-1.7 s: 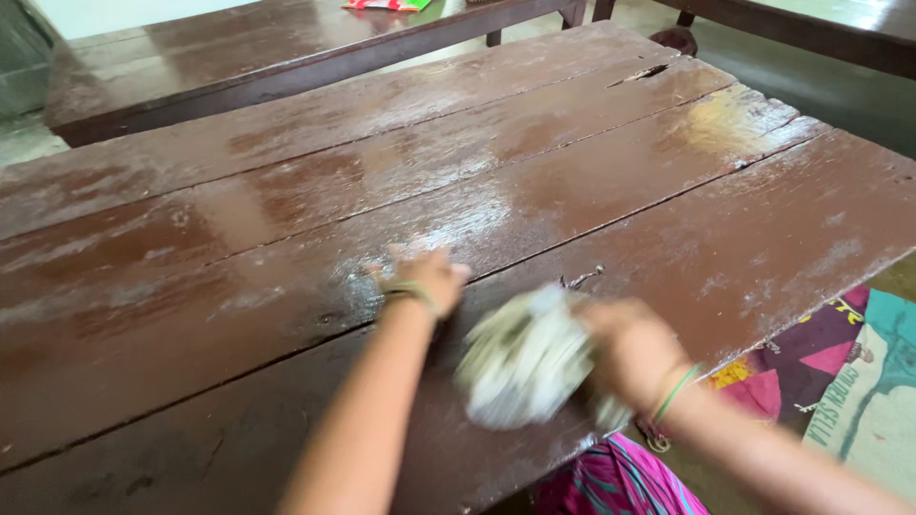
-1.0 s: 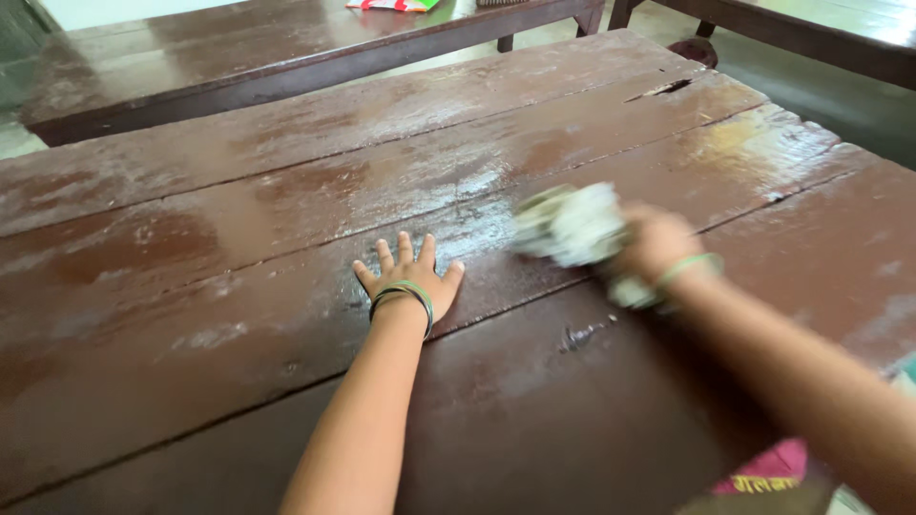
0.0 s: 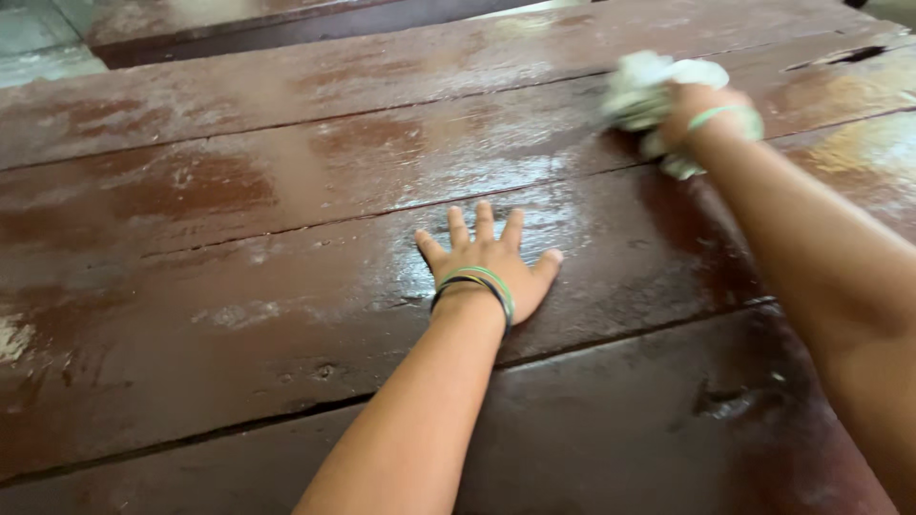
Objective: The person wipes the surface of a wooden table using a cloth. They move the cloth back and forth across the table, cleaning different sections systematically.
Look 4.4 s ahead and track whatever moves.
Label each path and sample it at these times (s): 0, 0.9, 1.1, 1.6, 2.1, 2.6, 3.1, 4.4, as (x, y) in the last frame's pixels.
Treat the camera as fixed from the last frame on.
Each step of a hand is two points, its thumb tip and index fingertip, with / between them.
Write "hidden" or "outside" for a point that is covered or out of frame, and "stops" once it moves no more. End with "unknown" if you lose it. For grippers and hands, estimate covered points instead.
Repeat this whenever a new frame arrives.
off-white cleaning cloth: (651, 97) (541, 391) (651, 159) (293, 413) (348, 217) (512, 146) (140, 252) outside
left hand: (553, 256)/(516, 209) (409, 307)/(390, 261) (273, 366)/(229, 318) (249, 385)/(232, 332) (232, 380)/(205, 326) outside outside outside
right hand: (653, 148)/(666, 107) (664, 377)/(606, 344) (695, 195)/(689, 149) (425, 360)/(347, 362) (414, 256)/(375, 226) (480, 185)/(476, 159) (211, 278)/(181, 247) (47, 289)/(22, 278)

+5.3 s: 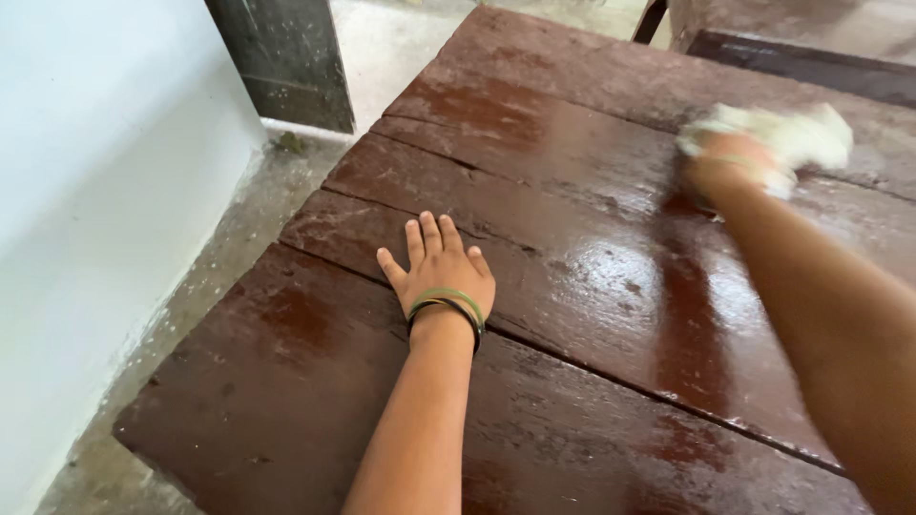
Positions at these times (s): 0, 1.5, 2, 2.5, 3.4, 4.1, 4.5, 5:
off-white cleaning cloth: (773, 143) (657, 251) (805, 220) (861, 277) outside outside outside outside
left hand: (468, 250)/(440, 215) (465, 251)/(432, 217) (463, 251)/(433, 220) (462, 247)/(433, 216) (461, 243)/(414, 205) unknown
right hand: (701, 165)/(723, 164) (732, 325)/(706, 286) (788, 276)/(761, 257) outside/(874, 315) outside outside outside outside

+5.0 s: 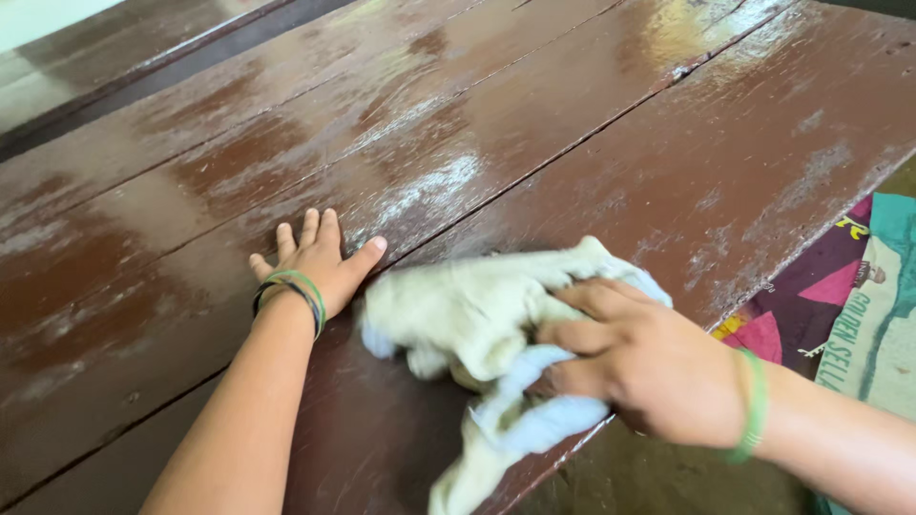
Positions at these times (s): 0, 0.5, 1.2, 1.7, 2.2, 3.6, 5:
off-white cleaning cloth: (494, 336) (631, 171) (519, 267) (803, 44) (794, 66) (604, 17) (328, 177)
right hand: (627, 361)/(570, 357) (709, 234)/(672, 204) (636, 285)/(590, 277) (775, 110)/(768, 89) (828, 128)/(796, 91) (591, 83)/(536, 43) (298, 223)/(273, 187)

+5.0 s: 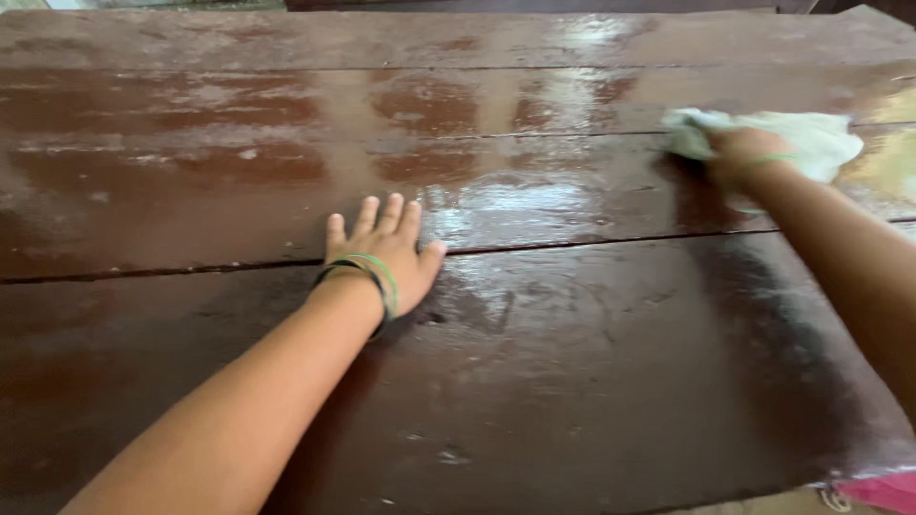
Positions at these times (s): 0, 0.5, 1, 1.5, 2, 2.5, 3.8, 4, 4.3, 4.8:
off-white cleaning cloth: (773, 143) (592, 113) (348, 279) (342, 146) (366, 96) (168, 200) (524, 300) (553, 187) (722, 371) (763, 311)
left hand: (435, 242)/(408, 198) (439, 261)/(410, 211) (293, 272)/(281, 208) (267, 217)/(244, 173) (141, 241)/(117, 209) (3, 214)/(21, 206) (516, 343)/(505, 296) (556, 221)/(553, 187) (690, 398)/(683, 351) (734, 340)/(734, 292)
right hand: (707, 167)/(688, 130) (634, 159)/(606, 135) (478, 331)/(420, 323) (399, 194)/(375, 177) (396, 142)/(370, 111) (273, 217)/(228, 207) (605, 335)/(538, 316) (601, 233)/(571, 191) (789, 408)/(727, 383) (839, 363)/(768, 336)

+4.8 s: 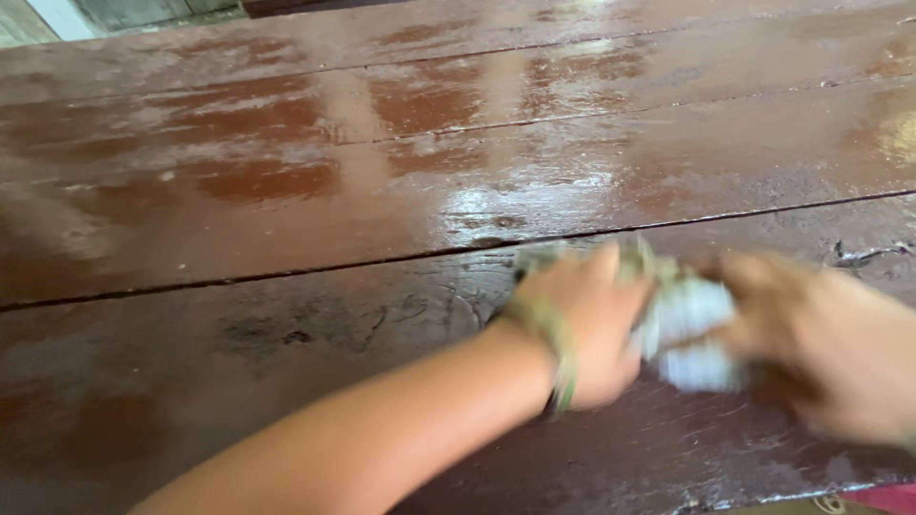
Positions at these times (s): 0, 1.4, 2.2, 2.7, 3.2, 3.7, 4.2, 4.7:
off-white cleaning cloth: (661, 312) (235, 434) outside (95, 325) (168, 347) (105, 302) outside outside
left hand: (620, 346)/(630, 293) (218, 458)/(219, 410) outside (121, 381)/(82, 304) (149, 392)/(121, 332) (96, 358)/(100, 292) outside outside
right hand: (748, 366)/(670, 338) (319, 440)/(244, 446) (174, 438)/(116, 387) (179, 378)/(145, 296) (224, 334)/(181, 260) (241, 336)/(185, 281) outside outside

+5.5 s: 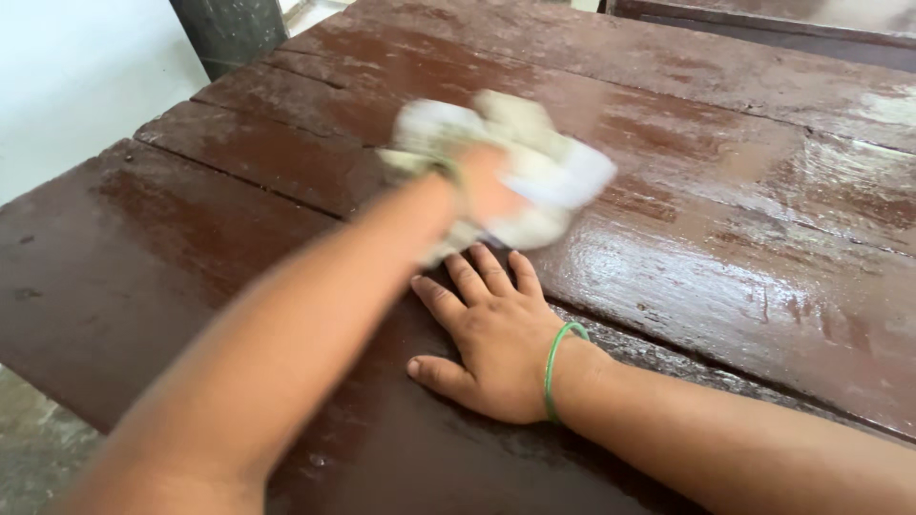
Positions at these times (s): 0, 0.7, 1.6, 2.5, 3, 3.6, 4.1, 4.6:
off-white cleaning cloth: (508, 169) (497, 190) (689, 210) outside outside outside outside outside
left hand: (492, 205)/(482, 176) (471, 231)/(470, 202) (746, 249)/(720, 223) outside outside outside outside outside
right hand: (421, 369)/(426, 279) (431, 377)/(424, 293) outside outside outside outside outside outside

